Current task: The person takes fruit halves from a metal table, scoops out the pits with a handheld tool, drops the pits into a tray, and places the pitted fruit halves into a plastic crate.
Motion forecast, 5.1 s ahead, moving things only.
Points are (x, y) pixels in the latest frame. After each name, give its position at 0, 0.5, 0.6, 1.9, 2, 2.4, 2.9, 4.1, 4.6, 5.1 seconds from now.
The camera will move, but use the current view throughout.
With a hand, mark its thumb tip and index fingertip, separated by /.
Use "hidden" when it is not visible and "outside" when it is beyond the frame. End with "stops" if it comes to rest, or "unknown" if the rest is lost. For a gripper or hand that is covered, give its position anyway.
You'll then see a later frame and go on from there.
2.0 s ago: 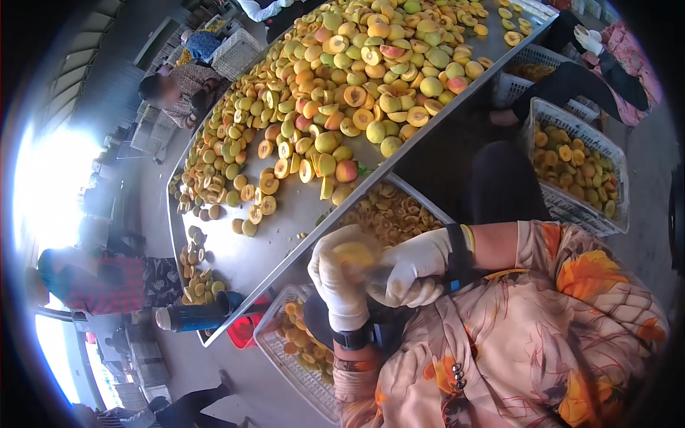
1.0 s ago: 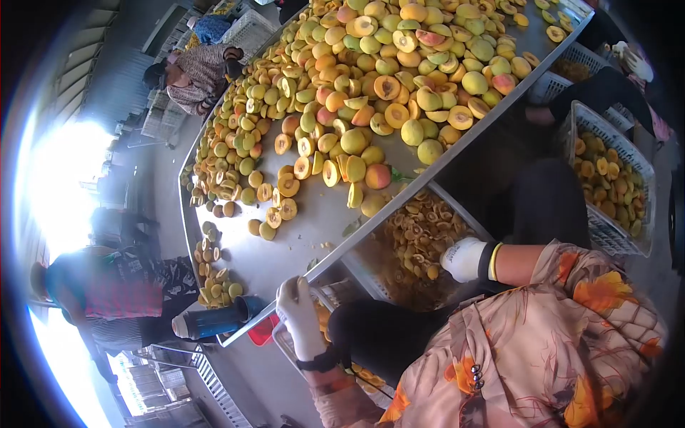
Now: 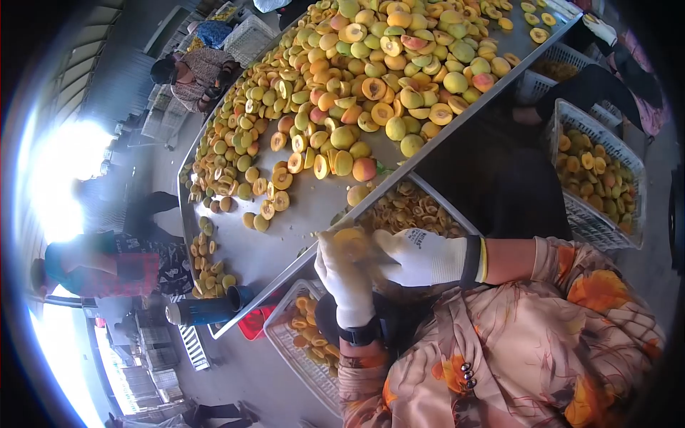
metal pitting tool: (375, 257) (385, 290) (386, 295) (408, 263) (405, 262) (407, 242) (380, 236) (405, 278) (412, 261) (409, 242)
yellow peach half: (349, 242) (361, 282) (364, 284) hidden hidden hidden hidden hidden hidden hidden
yellow peach half: (321, 166) (321, 166) (321, 166) (321, 166) (321, 166) (321, 162) (323, 217) (306, 310) hidden hidden
left hand: (318, 233)/(346, 224) (325, 274)/(355, 258) (328, 274)/(360, 259) (285, 298)/(275, 293) (284, 264)/(272, 260) (327, 167)/(313, 171) (319, 215)/(324, 203) (289, 301)/(299, 290) (326, 174)/(313, 167) (343, 166)/(330, 161)
right hand: (378, 271)/(378, 256) (388, 306)/(376, 300) (392, 311)/(379, 305) (423, 270)/(420, 262) (419, 269)/(416, 260) (421, 265)/(416, 256) (393, 247)/(394, 238) (425, 295)/(424, 288) (427, 271)/(421, 264) (416, 253)/(413, 243)

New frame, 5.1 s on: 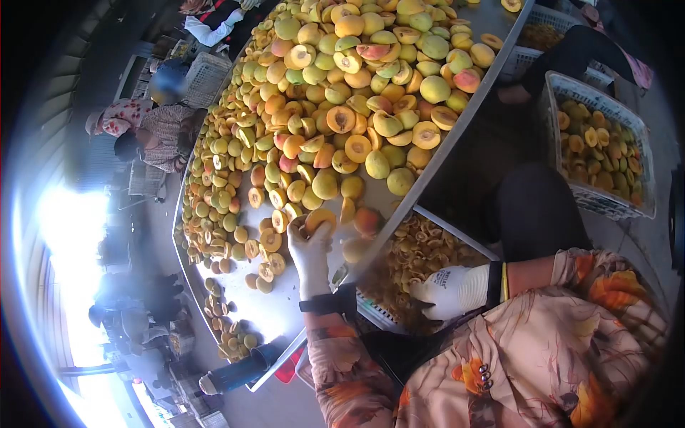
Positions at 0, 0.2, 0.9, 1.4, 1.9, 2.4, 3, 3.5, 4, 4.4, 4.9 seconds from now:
metal pitting tool: (417, 300) (403, 292) (401, 361) (402, 353) (408, 371) (411, 359) (398, 373) (405, 331) (399, 317) (371, 305) (394, 363)
yellow peach half: (320, 221) (325, 272) (375, 374) (377, 370) (379, 360) (382, 353) (376, 361) hidden hidden hidden hidden
yellow peach half: (276, 263) (276, 263) (276, 263) (276, 263) (276, 263) (276, 263) (276, 263) (276, 263) (276, 260) (302, 295) (360, 372)
left hand: (329, 226)/(313, 220) (328, 273)/(324, 255) (350, 386)/(363, 354) (348, 379)/(364, 346) (348, 369)/(362, 333) (344, 358)/(366, 329) (343, 365)/(358, 337) (297, 376)/(305, 367) (280, 259)/(268, 259) (297, 289)/(301, 278) (334, 378)/(349, 347)
right hand: (427, 311)/(422, 298) (411, 311)/(408, 295) (406, 367)/(406, 358) (403, 366)/(396, 360) (426, 394)/(431, 389) (427, 382)/(427, 374) (422, 392)/(422, 385) (422, 346)/(421, 331) (415, 322)/(412, 312) (385, 326)/(376, 309) (393, 376)/(382, 367)

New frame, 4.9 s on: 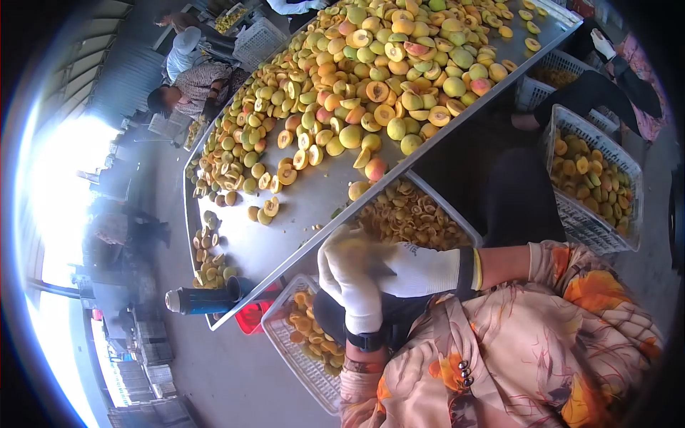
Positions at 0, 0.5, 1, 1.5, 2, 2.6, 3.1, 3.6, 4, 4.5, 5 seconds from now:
metal pitting tool: (377, 265) (383, 279) (375, 283) (393, 245) (379, 237) (369, 274) (378, 290) (372, 288) (367, 280) (373, 279) (366, 279)
yellow peach half: (349, 246) (362, 257) (329, 257) hidden hidden hidden hidden hidden hidden hidden hidden
yellow peach half: (271, 207) (271, 207) (271, 207) (271, 207) (277, 199) (350, 252) (354, 277) (349, 275) (344, 268) (349, 266) (341, 261)
left hand: (324, 247)/(344, 229) (333, 249)/(354, 234) (306, 251)/(329, 239) (265, 229)/(255, 228) (282, 202)/(273, 198) (315, 254)/(336, 239) (318, 281)/(339, 257) (319, 279)/(336, 258) (312, 268)/(333, 253) (322, 262)/(343, 251) (314, 262)/(332, 245)
right hand: (373, 280)/(364, 269) (386, 299)/(379, 292) (408, 306)/(413, 304) (396, 252)/(401, 241) (384, 248)/(390, 237) (368, 283)/(371, 269) (378, 305)/(380, 293) (378, 302)/(374, 291) (378, 287)/(373, 271) (377, 289)/(372, 284) (370, 286)/(362, 272)

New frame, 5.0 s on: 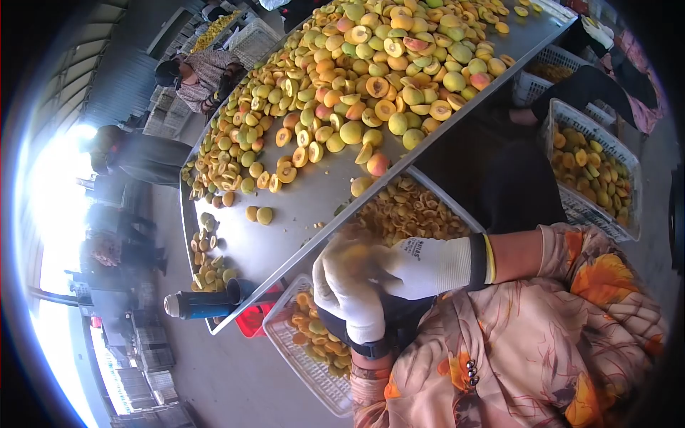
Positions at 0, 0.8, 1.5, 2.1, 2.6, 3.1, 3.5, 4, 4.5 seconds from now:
metal pitting tool: (377, 274) (386, 270) (388, 278) (410, 249) (384, 217) (364, 228) (372, 243) (382, 268) (379, 269)
yellow peach half: (353, 255) (361, 248) (320, 271) hidden hidden hidden hidden hidden hidden
yellow peach half: (286, 172) (286, 172) (286, 172) (286, 171) (298, 184) (355, 235) (369, 252) (347, 260) (354, 260)
left hand: (324, 257)/(342, 239) (331, 247)/(350, 231) (300, 258)/(313, 252) (283, 176)/(268, 173) (301, 177)/(295, 176) (353, 237)/(353, 218) (370, 254)/(366, 236) (324, 262)/(337, 241) (325, 264)/(334, 241)
right hand: (381, 281)/(372, 268) (390, 282)/(368, 277) (413, 290)/(413, 284) (419, 253)/(422, 250) (391, 230)/(391, 218) (370, 241)/(369, 224) (381, 258)/(384, 242) (392, 285)/(385, 271) (375, 282)/(371, 272)

